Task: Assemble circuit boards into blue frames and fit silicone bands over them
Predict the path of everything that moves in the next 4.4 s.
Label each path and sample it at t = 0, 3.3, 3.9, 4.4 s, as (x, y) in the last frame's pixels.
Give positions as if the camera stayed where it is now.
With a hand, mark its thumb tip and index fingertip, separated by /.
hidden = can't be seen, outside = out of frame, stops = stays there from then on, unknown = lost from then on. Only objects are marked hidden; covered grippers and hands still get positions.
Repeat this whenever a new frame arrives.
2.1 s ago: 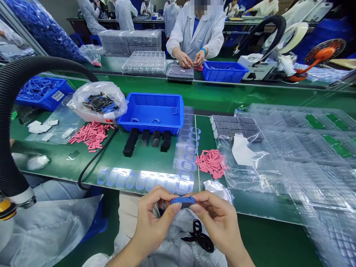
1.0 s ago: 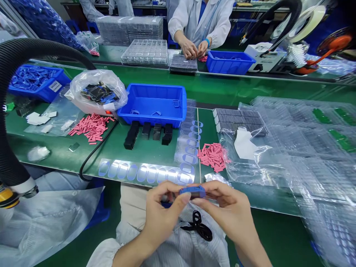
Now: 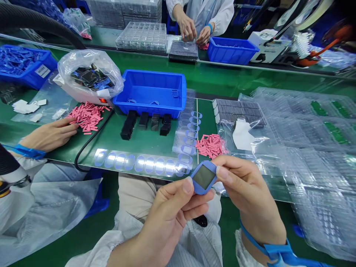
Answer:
blue plastic frame: (204, 177) (277, 200) (219, 186) (211, 188)
green circuit board: hidden (302, 183) (247, 178) (223, 189)
left hand: (192, 180)/(202, 181) (213, 182)/(217, 177) (196, 181)/(203, 170) (206, 196)/(204, 174)
right hand: (215, 170)/(207, 178) (262, 181)/(246, 175) (236, 187)/(236, 172) (220, 200)/(216, 178)

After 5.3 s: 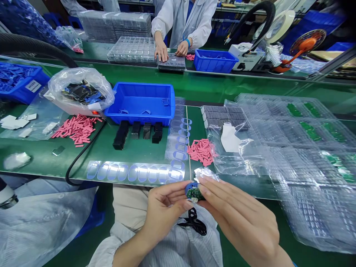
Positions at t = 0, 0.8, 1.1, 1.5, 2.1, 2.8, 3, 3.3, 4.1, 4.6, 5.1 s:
blue plastic frame: (193, 191) (198, 194) (200, 191) (199, 190) (199, 90) (214, 79) (214, 79) (214, 79) hidden hidden hidden
green circuit board: (195, 194) (199, 198) (200, 196) (199, 189) (199, 88) (214, 78) (214, 78) (214, 78) hidden hidden hidden
left hand: (196, 199)/(192, 183) (190, 196)/(197, 187) (190, 196)/(196, 185) (194, 203)/(194, 183) (150, 160)/(150, 145) (154, 164)/(159, 159) (154, 163)/(160, 160) (151, 161)/(156, 157) (198, 216)/(200, 195) (203, 218)/(202, 195) (207, 224)/(203, 200)
right hand: (206, 203)/(198, 190) (205, 197)/(199, 196) (205, 197)/(199, 192) (202, 200)/(198, 183) (194, 102)/(197, 97) (162, 131)/(170, 131) (154, 141)/(162, 142) (158, 140)/(163, 141) (210, 196)/(207, 203) (212, 193)/(209, 199) (209, 195)/(207, 202)

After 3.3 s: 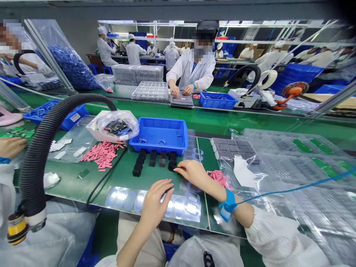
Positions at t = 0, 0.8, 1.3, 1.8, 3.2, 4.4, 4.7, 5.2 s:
dark square film: hidden (226, 242) (227, 242) (227, 241) (205, 214) (228, 246) (230, 243) (233, 247)
left hand: (170, 190)/(174, 186) (230, 255)/(226, 232) (234, 258)/(228, 232) outside/(230, 239) (207, 214)/(202, 206) (231, 251)/(238, 240) (234, 251)/(234, 227) (237, 257)/(236, 229)
right hand: (175, 168)/(179, 169) (237, 234)/(236, 241) (238, 231)/(236, 237) (235, 234)/(235, 241) (238, 214)/(239, 213) (236, 246)/(239, 248) (237, 233)/(237, 238) (240, 234)/(239, 239)

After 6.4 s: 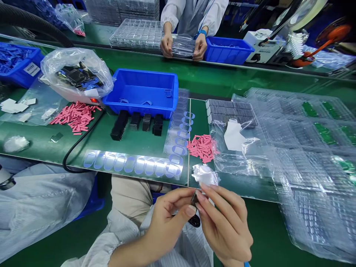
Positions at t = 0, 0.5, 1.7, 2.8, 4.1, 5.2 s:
dark square film: (194, 200) (189, 192) hidden (197, 168) (181, 188) (154, 177)
blue plastic frame: (147, 103) (147, 103) (147, 103) (162, 141) (181, 187) (155, 178)
left hand: (197, 206)/(199, 188) (190, 194)/(197, 182) (156, 128)/(156, 122) (166, 123)/(179, 134) (157, 177)/(185, 174) (148, 173)/(157, 164)
right hand: (200, 202)/(195, 195) (210, 173)/(209, 173) (194, 168)/(194, 161) (200, 173)/(205, 166) (183, 196)/(184, 179) (212, 158)/(209, 153)

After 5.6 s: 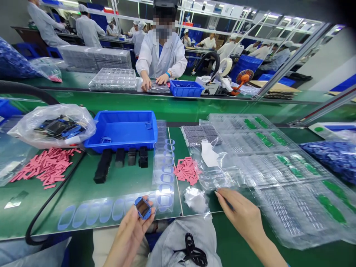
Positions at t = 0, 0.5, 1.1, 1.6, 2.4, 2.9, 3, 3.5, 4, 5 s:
dark square film: (143, 208) (157, 189) (154, 183) stops
blue plastic frame: (143, 208) (157, 189) (156, 183) stops
left hand: (138, 205)/(144, 198) (151, 185)/(159, 180) (150, 180)/(157, 175) stops
right hand: (219, 195)/(216, 193) (215, 196)/(213, 184) (213, 187)/(211, 175) (209, 178)/(211, 164) (201, 146)/(205, 137) (207, 145)/(210, 138) (207, 145)/(210, 138) (208, 149)/(209, 142) (211, 149)/(214, 143) (209, 164)/(212, 157)

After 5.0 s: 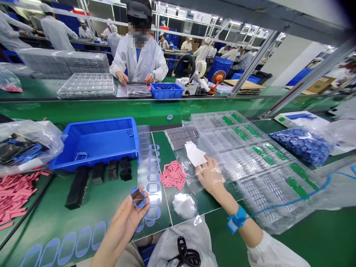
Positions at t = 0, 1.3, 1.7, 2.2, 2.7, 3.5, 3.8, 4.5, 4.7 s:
dark square film: (138, 197) (138, 197) (139, 197) (139, 197) (152, 190) (147, 188) stops
blue plastic frame: (139, 197) (138, 197) (139, 197) (139, 198) (152, 191) (147, 188) stops
stack of gray LCD panels: hidden (202, 180) (206, 184) (209, 185) (217, 194) (158, 152) (159, 153) (163, 153) (163, 153)
left hand: (132, 195)/(141, 188) (133, 195)/(142, 188) (133, 194)/(142, 188) (133, 195)/(142, 188) (145, 189)/(155, 183) (143, 189)/(149, 181) stops
right hand: (195, 166)/(197, 158) (194, 180)/(204, 172) (202, 186)/(205, 174) (204, 188)/(205, 176) (220, 205)/(208, 183) (162, 162)/(158, 158) unknown

